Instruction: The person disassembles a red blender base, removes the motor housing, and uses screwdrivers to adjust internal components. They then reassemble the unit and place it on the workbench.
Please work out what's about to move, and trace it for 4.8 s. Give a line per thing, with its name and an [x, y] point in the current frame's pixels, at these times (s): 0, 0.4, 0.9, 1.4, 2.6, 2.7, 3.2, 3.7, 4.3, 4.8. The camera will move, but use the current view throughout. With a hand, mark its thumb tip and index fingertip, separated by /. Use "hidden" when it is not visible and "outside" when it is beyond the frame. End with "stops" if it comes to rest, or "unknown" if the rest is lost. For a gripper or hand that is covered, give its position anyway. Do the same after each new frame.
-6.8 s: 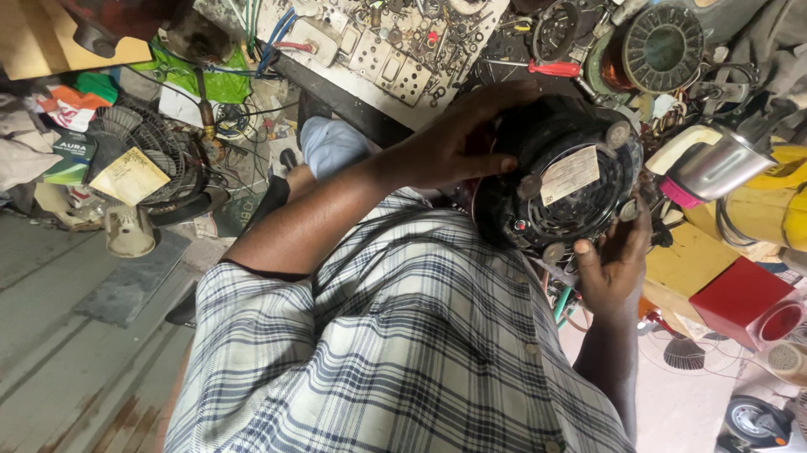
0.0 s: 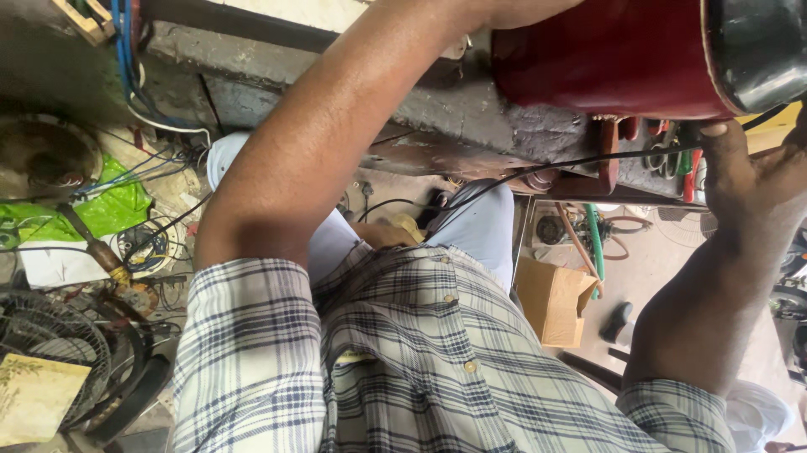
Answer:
red and black blender base: [643, 53] [670, 46] [679, 39] [699, 2] outside outside outside outside outside outside
green-handled screwdriver: hidden hidden hidden hidden [673, 95] [673, 95] [673, 95] [673, 95] [673, 95] [688, 111]
right hand: [700, 120]/[755, 77] [690, 127]/outside [669, 123]/outside [679, 122]/outside [675, 171]/[689, 99] [671, 164]/[667, 100] [715, 110]/[721, 48] [688, 124]/[698, 95] [705, 76]/[697, 79] [684, 118]/[695, 106]

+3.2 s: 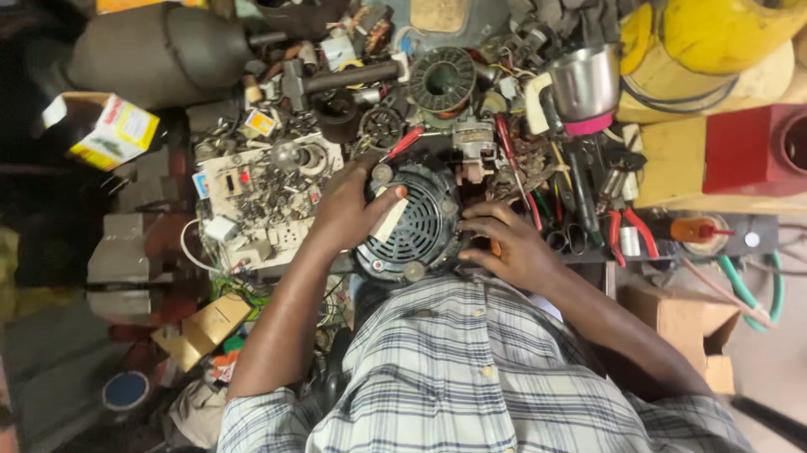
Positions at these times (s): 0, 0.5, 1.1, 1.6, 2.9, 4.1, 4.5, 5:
green-handled screwdriver: [543, 204] [543, 204] [543, 204] [557, 211] [495, 209] hidden hidden hidden
left hand: [405, 190]/[375, 150] [406, 188]/[389, 143] stops
right hand: [464, 260]/[461, 226] [529, 235]/[534, 213] [543, 195]/[543, 196] [556, 217]/[567, 205] [511, 228]/[509, 192] [478, 222]/[469, 182] [494, 226]/[472, 182] [474, 217]/[449, 180]

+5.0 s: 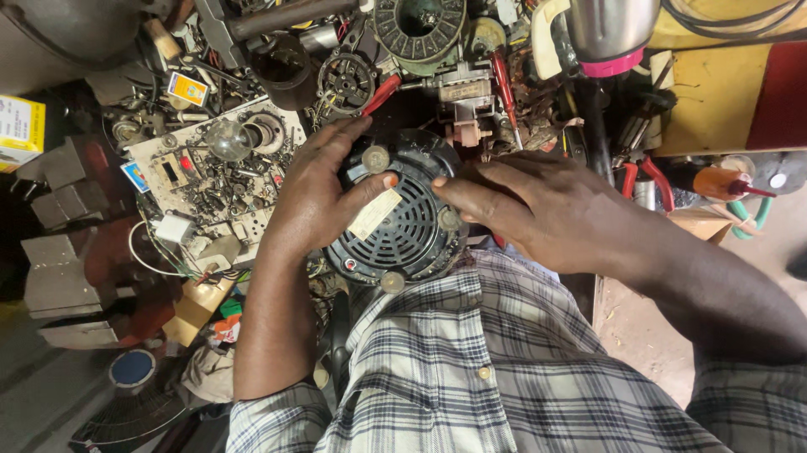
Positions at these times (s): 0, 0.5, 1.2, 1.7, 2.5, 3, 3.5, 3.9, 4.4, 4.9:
red and black blender base: [395, 208] [396, 208] [397, 209] [401, 203] [406, 200] stops
green-handled screwdriver: hidden hidden hidden [476, 215] [480, 204] [477, 202] [456, 217] [468, 207] [475, 202] [492, 195]
left hand: [397, 183]/[363, 118] [395, 182]/[363, 118] [395, 181]/[365, 117] [404, 178]/[366, 114] [414, 158]/[379, 101] [420, 151]/[382, 95] stops
right hand: [478, 225]/[444, 186] [448, 228]/[448, 177] [453, 240]/[462, 216] [491, 236]/[479, 214] [484, 224]/[480, 193] [485, 210]/[479, 189] [461, 228]/[459, 193] [472, 218]/[472, 185] [477, 212]/[473, 173] [495, 212]/[506, 178]

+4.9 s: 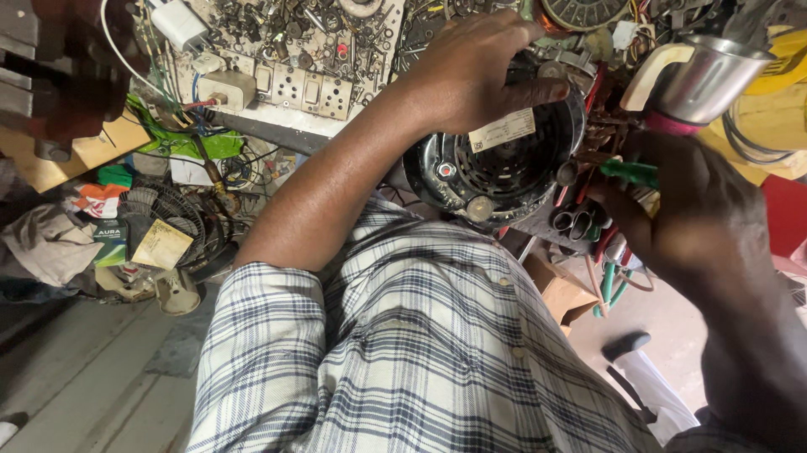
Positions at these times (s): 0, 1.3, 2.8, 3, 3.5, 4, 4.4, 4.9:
green-handled screwdriver: [620, 170] [627, 166] [499, 230] [502, 227] [501, 228] [502, 231] [499, 235] [494, 231]
left hand: [559, 100]/[532, 27] [561, 99]/[532, 28] [558, 86]/[532, 23] stops
right hand: [601, 188]/[644, 160] [607, 173]/[657, 129] [493, 238]/[479, 213] [493, 236]/[479, 209] [495, 237]/[480, 210] [494, 240]/[480, 216] [492, 240]/[479, 215] [481, 238]/[495, 214]

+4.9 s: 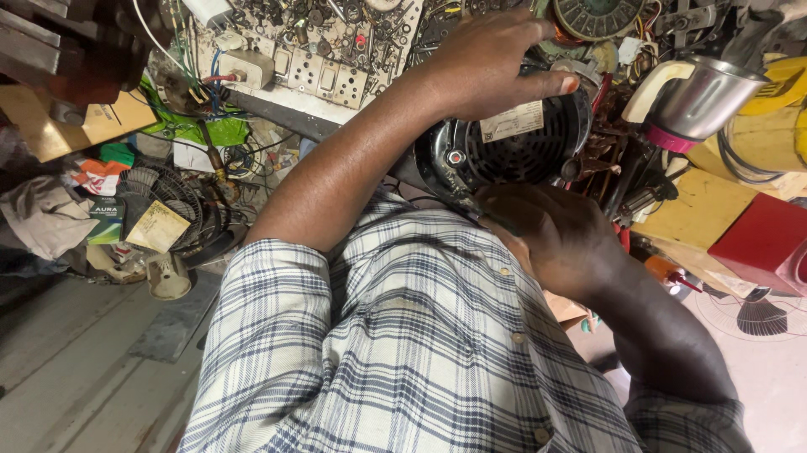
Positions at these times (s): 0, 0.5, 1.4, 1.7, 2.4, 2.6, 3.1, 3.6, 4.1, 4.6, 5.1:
red and black blender base: [504, 133] [506, 132] [482, 126] [484, 128] [498, 126] stops
green-handled screwdriver: [499, 219] [492, 204] [453, 204] [438, 203] [480, 199] [492, 205] [485, 200] [479, 200] [480, 200] [485, 200] [491, 199]
left hand: [564, 86]/[544, 27] [568, 84]/[543, 29] [517, 63]/[514, 21] [522, 71]/[519, 26] [551, 87]/[531, 34] [554, 87]/[534, 31] stops
right hand: [485, 226]/[502, 201] [496, 226]/[499, 186] [431, 207]/[441, 176] [443, 241]/[443, 220] [478, 220]/[494, 214] [475, 219]/[500, 210] [471, 221]/[493, 210] [477, 219]/[494, 211] [478, 218]/[491, 213] [481, 217]/[498, 210] [480, 215]/[501, 208]

